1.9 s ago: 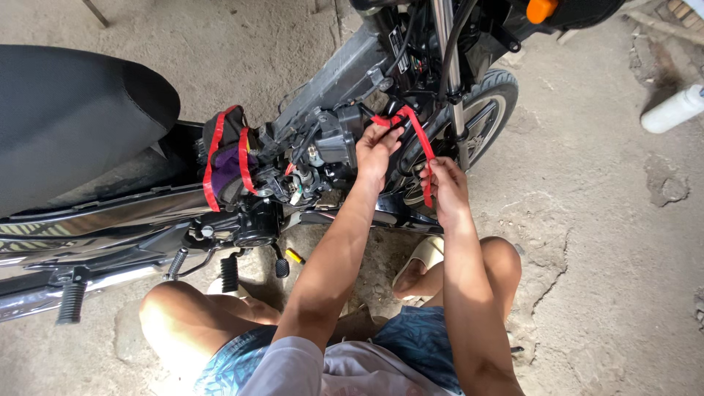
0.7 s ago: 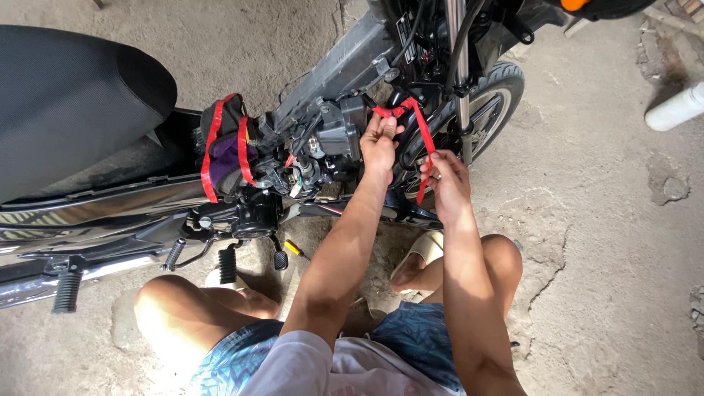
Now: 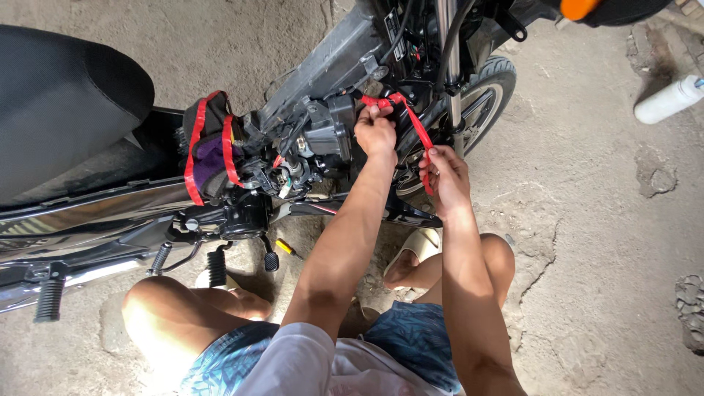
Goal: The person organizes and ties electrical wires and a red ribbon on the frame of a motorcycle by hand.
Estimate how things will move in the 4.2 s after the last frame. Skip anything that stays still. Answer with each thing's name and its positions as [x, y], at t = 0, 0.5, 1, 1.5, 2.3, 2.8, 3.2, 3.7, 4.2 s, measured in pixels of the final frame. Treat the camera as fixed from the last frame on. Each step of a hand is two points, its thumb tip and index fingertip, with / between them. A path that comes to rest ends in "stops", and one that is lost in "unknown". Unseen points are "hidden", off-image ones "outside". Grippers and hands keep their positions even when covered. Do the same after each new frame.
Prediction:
red ribbon: [415, 120] [406, 119] [403, 119] [407, 118] [404, 122] [402, 127] [403, 127] [413, 120] [396, 111]
left hand: [375, 107]/[384, 108] [400, 102]/[388, 109] [392, 97]/[381, 98] [396, 95]/[385, 97] [391, 105]/[377, 104] [359, 138]/[381, 133] [391, 140]/[385, 144] [383, 103]/[389, 111] [383, 104]/[387, 114]
right hand: [434, 151]/[428, 153] [408, 156]/[402, 156] [412, 152]/[406, 154] [412, 154]/[408, 155] [411, 160]/[406, 158] [395, 170]/[395, 158] [399, 171]/[399, 160] [428, 154]/[426, 148] [384, 172]/[382, 168]

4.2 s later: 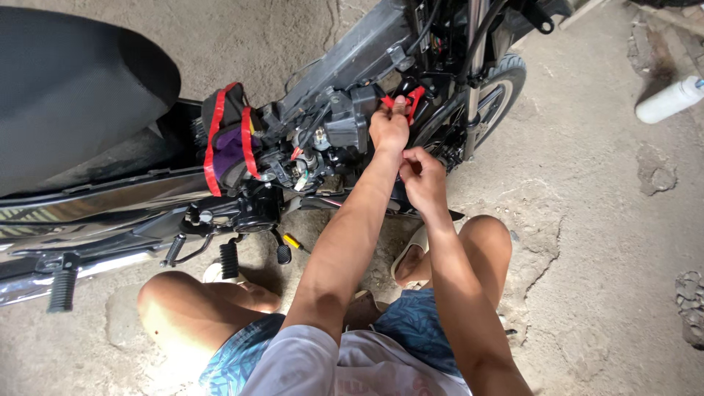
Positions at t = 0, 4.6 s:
right hand: [402, 163]/[400, 159] [594, 7]/[629, 8]

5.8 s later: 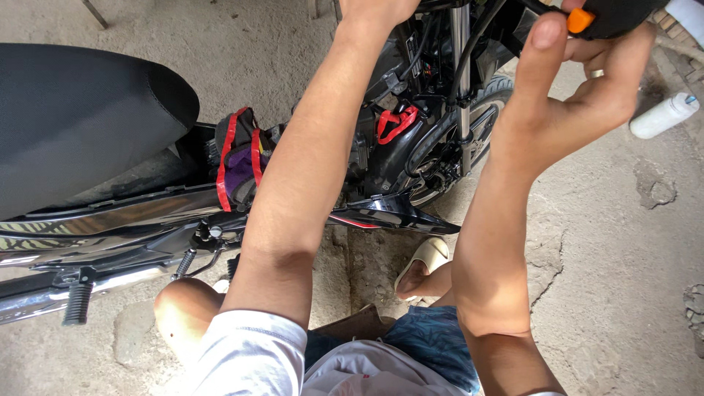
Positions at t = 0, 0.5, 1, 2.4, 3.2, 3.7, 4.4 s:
red ribbon: [397, 123] [397, 123] [397, 123] [397, 108] stops
right hand: [544, 27]/[573, 25] [559, 34]/[575, 19] [559, 37]/[584, 21] [550, 20]/[570, 2] [548, 27]/[571, 16] [549, 32]/[567, 17] [548, 25]/[562, 16]

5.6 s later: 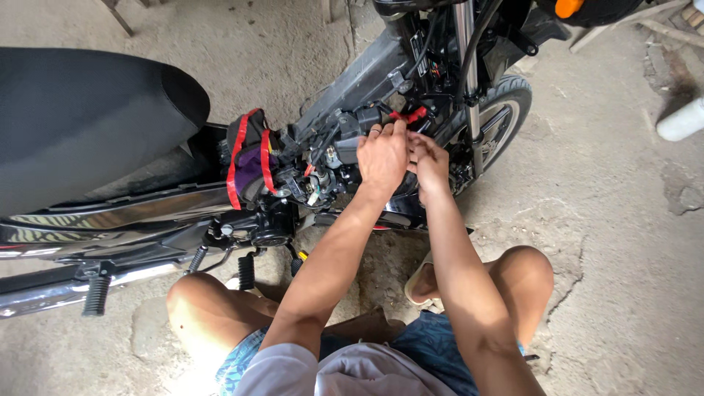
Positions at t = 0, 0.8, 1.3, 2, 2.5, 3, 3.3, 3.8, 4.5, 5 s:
red ribbon: [412, 116] [412, 129] [398, 123] [391, 116] [409, 107] [380, 114] [381, 114] [397, 120] stops
left hand: [403, 138]/[399, 130] [380, 180]/[390, 162] [377, 178]/[386, 160] [374, 176]/[381, 160] [394, 143]/[394, 133] [394, 130]/[394, 121] [395, 123]/[398, 127] [396, 135]/[393, 146] [389, 157]/[399, 173] [389, 152]/[395, 162]
right hand: [416, 142]/[409, 135] [414, 138]/[416, 139] [401, 125]/[407, 120] [391, 118]/[393, 103] [385, 98]/[390, 111] [379, 99]/[391, 119] [378, 102]/[392, 119] [414, 149]/[420, 146] [413, 139]/[409, 147] [416, 139]/[407, 137]

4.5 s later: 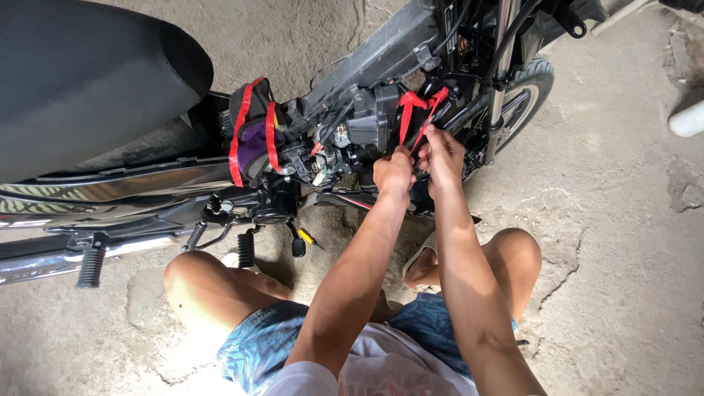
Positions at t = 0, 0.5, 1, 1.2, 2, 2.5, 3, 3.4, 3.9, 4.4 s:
red ribbon: [416, 107] [415, 112] [421, 119] [423, 112] [442, 105] [436, 100] [442, 117] [444, 111] [437, 120] [446, 116]
left hand: [403, 148]/[411, 165] [406, 143]/[410, 154] [408, 126]/[408, 128] [414, 115]/[418, 118] [418, 121]/[411, 120] [420, 91]/[417, 104] [433, 96]/[435, 94] [438, 92]/[433, 89] [432, 99]/[429, 94] [427, 101]/[423, 98]
right hand: [430, 131]/[424, 139] [435, 131]/[425, 129] [440, 136]/[440, 135] [441, 137]/[439, 134] [440, 129]/[442, 132] [441, 131]/[444, 126] [440, 135]/[438, 136] [439, 134]/[437, 135] [431, 139]/[436, 138] [456, 137]/[456, 139]

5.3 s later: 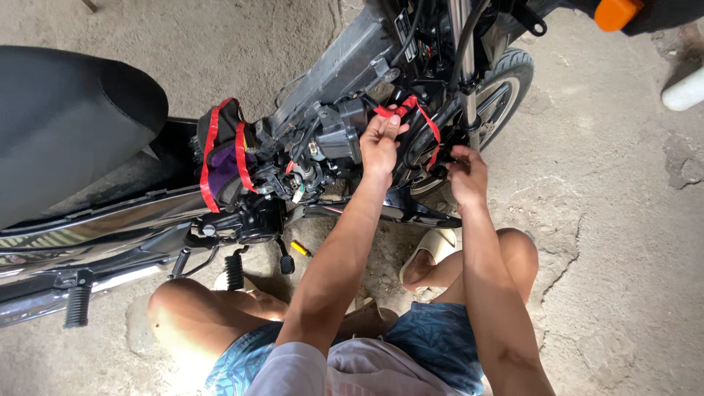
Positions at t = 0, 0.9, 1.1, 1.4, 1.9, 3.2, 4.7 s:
red ribbon: [425, 118] [417, 121] [412, 132] [411, 131] [409, 116] [418, 117] [413, 124]
left hand: [397, 116]/[398, 108] [410, 97]/[403, 94] [404, 101]/[395, 98] [406, 101]/[397, 96] [393, 138]/[391, 132] [389, 192]/[412, 183] [406, 155]/[407, 136]
right hand: [454, 166]/[453, 148] [428, 157]/[423, 151] [424, 162]/[418, 154] [423, 166]/[418, 155] [411, 164]/[406, 163] [443, 152]/[414, 142] [449, 101]/[431, 98]

